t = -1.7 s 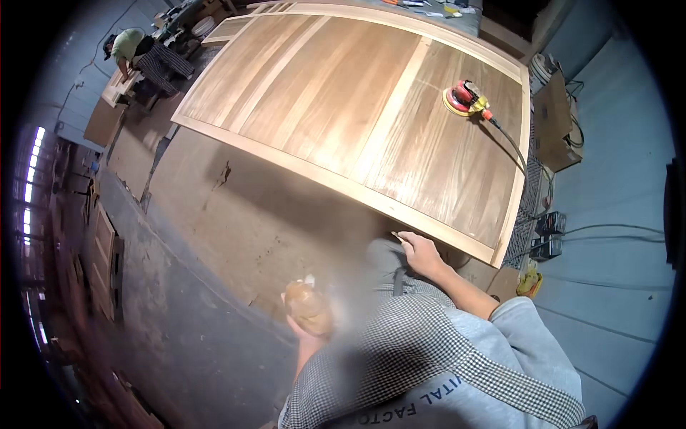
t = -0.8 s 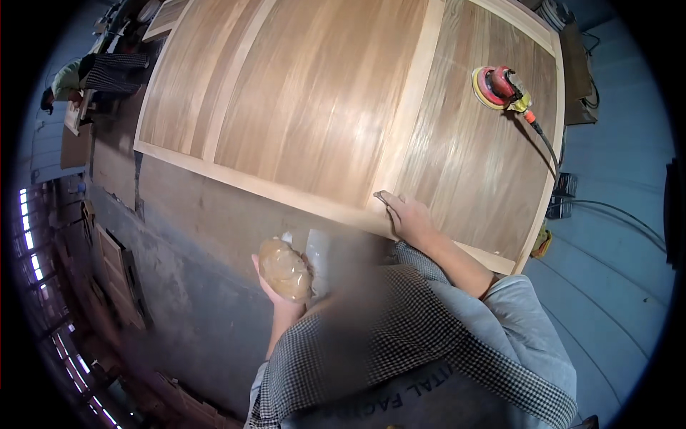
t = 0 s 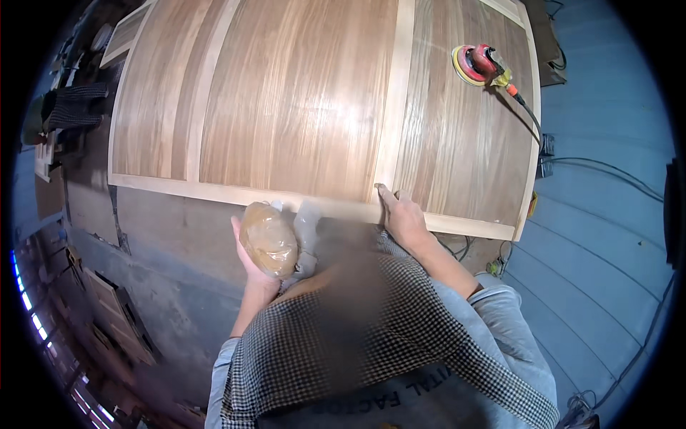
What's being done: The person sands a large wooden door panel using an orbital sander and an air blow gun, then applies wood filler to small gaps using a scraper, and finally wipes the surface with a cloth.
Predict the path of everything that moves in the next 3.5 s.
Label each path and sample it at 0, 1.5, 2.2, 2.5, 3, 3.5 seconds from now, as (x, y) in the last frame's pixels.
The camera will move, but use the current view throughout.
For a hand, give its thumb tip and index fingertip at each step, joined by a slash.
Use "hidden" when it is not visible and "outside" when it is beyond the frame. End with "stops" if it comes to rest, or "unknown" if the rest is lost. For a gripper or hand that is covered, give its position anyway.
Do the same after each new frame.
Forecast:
plastic bag of tan wood filler: (269, 240) (264, 235) (266, 236) (265, 232) (260, 228) (259, 231)
small metal scraper: (382, 190) (377, 192) (392, 173) (392, 171) (392, 179) hidden
left hand: (235, 221)/(263, 207) (228, 214)/(260, 204) (232, 216)/(262, 204) (230, 212)/(262, 196) (222, 213)/(257, 200) (222, 218)/(257, 207)
right hand: (389, 206)/(383, 189) (387, 206)/(380, 191) (401, 188)/(396, 172) (400, 184)/(395, 165) (392, 173)/(394, 167) unknown

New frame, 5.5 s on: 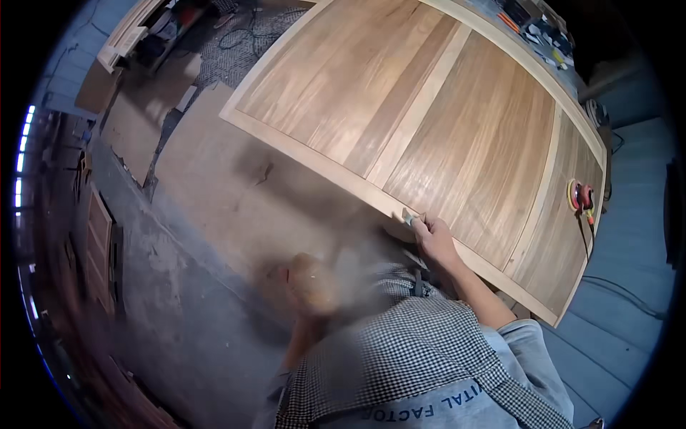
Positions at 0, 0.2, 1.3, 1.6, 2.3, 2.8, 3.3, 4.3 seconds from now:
plastic bag of tan wood filler: (312, 284) (305, 281) (273, 204) (275, 178) (253, 144) (257, 144) (260, 145) (262, 141)
small metal scraper: (408, 218) (397, 200) (402, 185) (395, 193) (401, 188) (396, 190) (384, 186) (448, 127)
left hand: (280, 276)/(306, 267) (275, 271)/(300, 263) (245, 186)/(273, 178) (252, 150)/(276, 154) (250, 121)/(266, 126) (242, 113)/(273, 112) (250, 115)/(277, 126) (244, 114)/(276, 122)
right hand: (416, 222)/(417, 234) (406, 199)/(408, 209) (413, 195)/(409, 186) (398, 210)/(399, 190) (400, 202)/(404, 190) (399, 204)/(399, 188) (382, 206)/(387, 187) (412, 130)/(421, 147)

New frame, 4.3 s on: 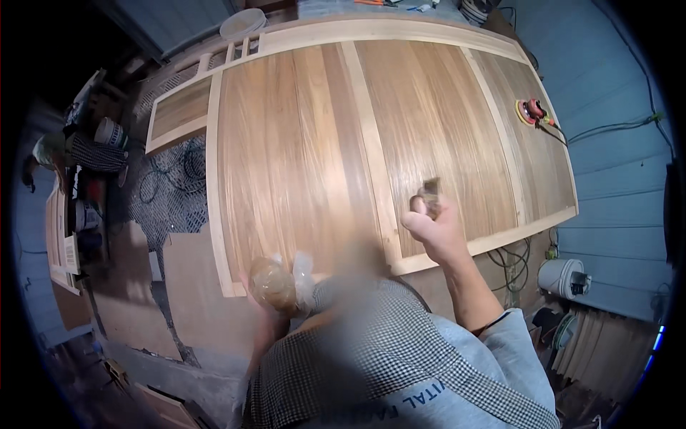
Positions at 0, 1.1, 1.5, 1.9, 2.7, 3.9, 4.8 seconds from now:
plastic bag of tan wood filler: (274, 284) (311, 292) (305, 290) (300, 286) (307, 293) hidden (261, 354)
small metal scraper: (431, 193) (388, 127) (363, 80) (357, 67) (359, 69) (359, 81) (281, 272)
left hand: (240, 274)/(271, 261) (283, 290)/(304, 273) (307, 276)/(302, 274) (277, 278)/(296, 270) (266, 292)/(288, 271) (284, 288)/(299, 276) (235, 354)/(248, 338)
right hand: (407, 219)/(421, 225) (398, 122)/(381, 134) (368, 83)/(364, 78) (367, 74)/(361, 65) (370, 72)/(361, 70) (364, 81)/(359, 81) (290, 270)/(285, 267)

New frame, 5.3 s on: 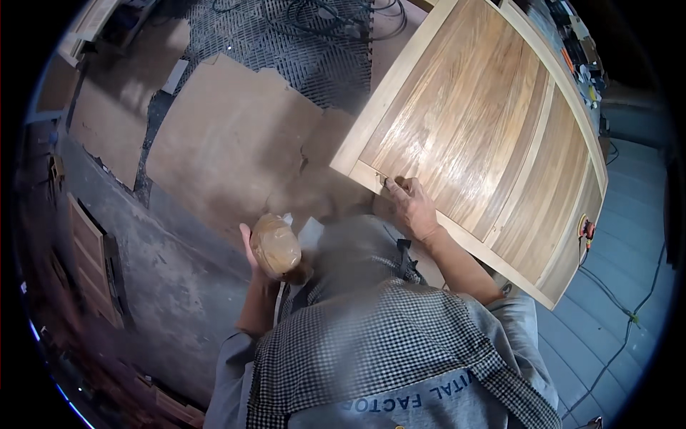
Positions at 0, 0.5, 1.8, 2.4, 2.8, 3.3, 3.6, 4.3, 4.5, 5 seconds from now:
plastic bag of tan wood filler: (275, 245) (290, 250) (290, 244) (270, 181) (218, 137) (226, 99) (259, 34) (359, 5) outside (386, 5)
small metal scraper: (386, 182) (383, 175) hidden (377, 190) (379, 192) (376, 194) (367, 193) (357, 141) (360, 142) (361, 146)
left hand: (240, 224)/(274, 216) (249, 236)/(285, 225) (258, 233)/(284, 226) (239, 146)/(281, 153) (197, 108)/(233, 116) (216, 62)/(245, 79) (263, 3)/(286, 24) outside/(383, 9) outside/(397, 1) outside/(409, 19)
right hand: (398, 199)/(390, 180) (397, 184)/(388, 169) (382, 200)/(377, 185) (385, 207)/(384, 191) (369, 207)/(381, 192) (363, 207)/(376, 196) (353, 203)/(367, 195) (341, 146)/(362, 146) (339, 142)/(363, 146) (347, 142)/(364, 151)

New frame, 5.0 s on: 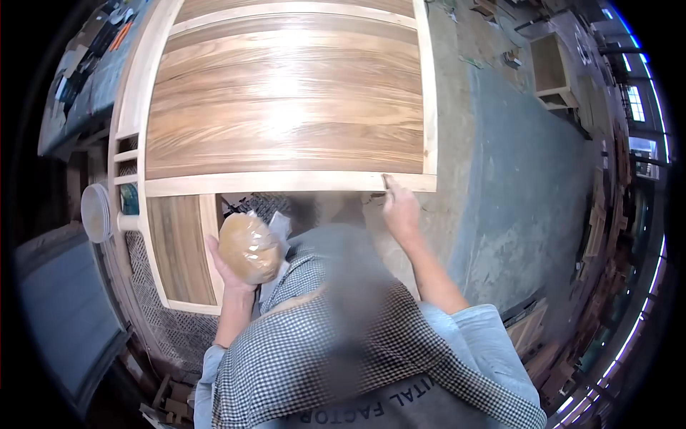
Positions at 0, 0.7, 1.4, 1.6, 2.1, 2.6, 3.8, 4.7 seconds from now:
plastic bag of tan wood filler: (250, 248) (274, 243) (264, 245) (258, 250) (213, 272) (227, 271) (257, 297) (276, 324)
small metal scraper: (386, 181) (298, 254) (287, 264) (311, 256) (339, 192) (269, 192) (236, 202) (244, 272)
left hand: (206, 234)/(244, 217) (256, 233)/(266, 214) (252, 241)/(256, 220) (232, 242)/(251, 230) (186, 265)/(207, 247) (197, 270)/(214, 247) (232, 315)/(236, 285) (260, 336)/(254, 315)
right hand: (390, 194)/(388, 176) (308, 250)/(316, 261) (295, 260)/(293, 269) (316, 252)/(309, 252) (351, 203)/(343, 190) (283, 196)/(272, 188) (250, 196)/(234, 197) (263, 265)/(241, 270)

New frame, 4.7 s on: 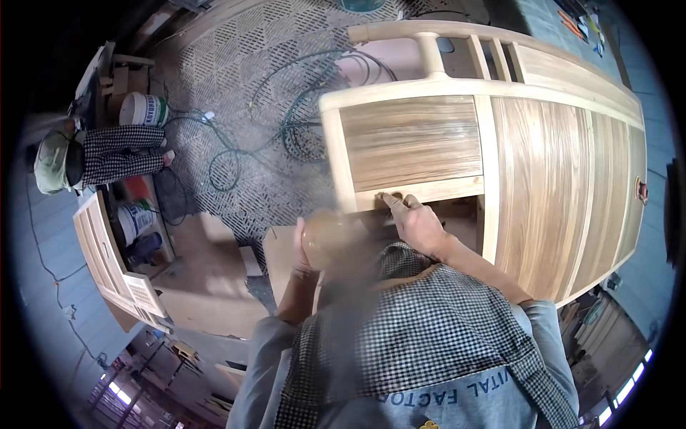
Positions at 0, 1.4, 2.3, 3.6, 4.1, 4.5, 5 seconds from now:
plastic bag of tan wood filler: (326, 239) (320, 226) (328, 228) (333, 209) (323, 213) (318, 208) (317, 205)
small metal scraper: (383, 197) (373, 172) (378, 113) (460, 110) (492, 111) (501, 110) (493, 112)
left hand: (297, 217)/(330, 212) (294, 201)/(325, 200) (300, 208)/(332, 200) (300, 185)/(335, 179) (292, 192)/(323, 184) (288, 186)/(315, 178) (288, 188)/(315, 179)
right hand: (398, 220)/(386, 195) (388, 190)/(381, 173) (399, 119)/(384, 110) (477, 126)/(464, 109) (487, 123)/(480, 119) (505, 125)/(504, 110) (499, 125)/(497, 116)

